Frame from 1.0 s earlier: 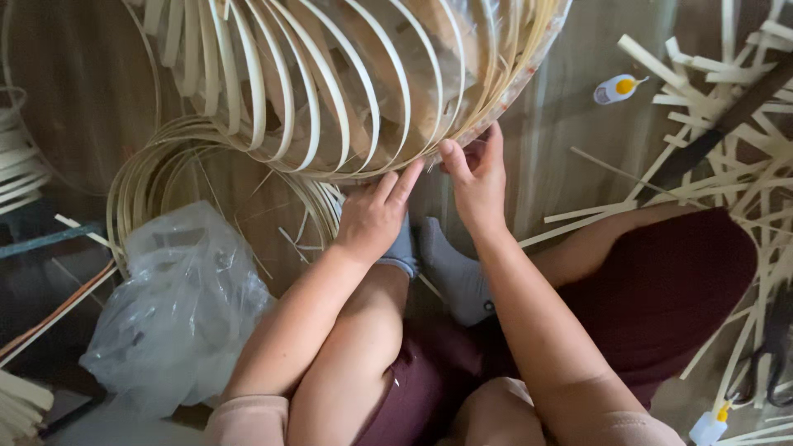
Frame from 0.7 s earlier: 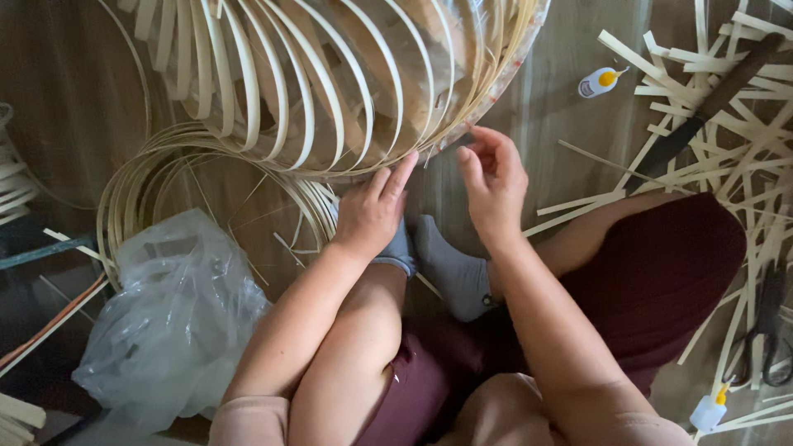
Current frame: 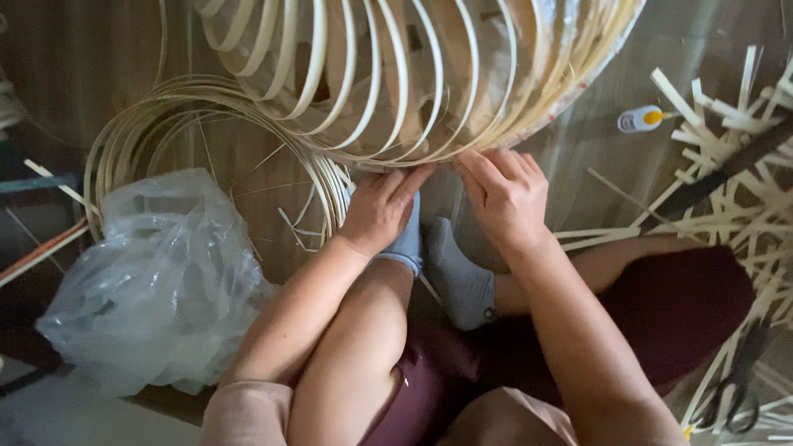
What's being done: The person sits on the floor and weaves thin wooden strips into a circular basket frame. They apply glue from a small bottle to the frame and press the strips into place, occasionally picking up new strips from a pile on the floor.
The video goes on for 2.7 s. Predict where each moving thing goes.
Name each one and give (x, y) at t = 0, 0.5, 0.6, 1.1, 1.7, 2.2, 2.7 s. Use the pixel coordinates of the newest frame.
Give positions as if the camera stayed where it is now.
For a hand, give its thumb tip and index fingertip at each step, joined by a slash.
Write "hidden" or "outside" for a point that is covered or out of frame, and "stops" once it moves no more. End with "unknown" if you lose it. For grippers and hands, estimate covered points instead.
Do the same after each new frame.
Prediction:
round ribbed wooden basket frame: (415, 64) (428, 60) (435, 59) (441, 56) (425, 60) (408, 76) (404, 83)
left hand: (408, 190)/(432, 160) (404, 195)/(428, 164) (397, 194)/(413, 164) (396, 199)/(400, 168) (390, 191)/(406, 163) (400, 197)/(416, 170) (401, 190)/(417, 166)
right hand: (467, 165)/(463, 151) (465, 167)/(463, 153) (464, 175)/(459, 156) (444, 166)/(448, 164) (445, 166)/(454, 155) (463, 158)/(468, 150) (448, 158)/(454, 151)

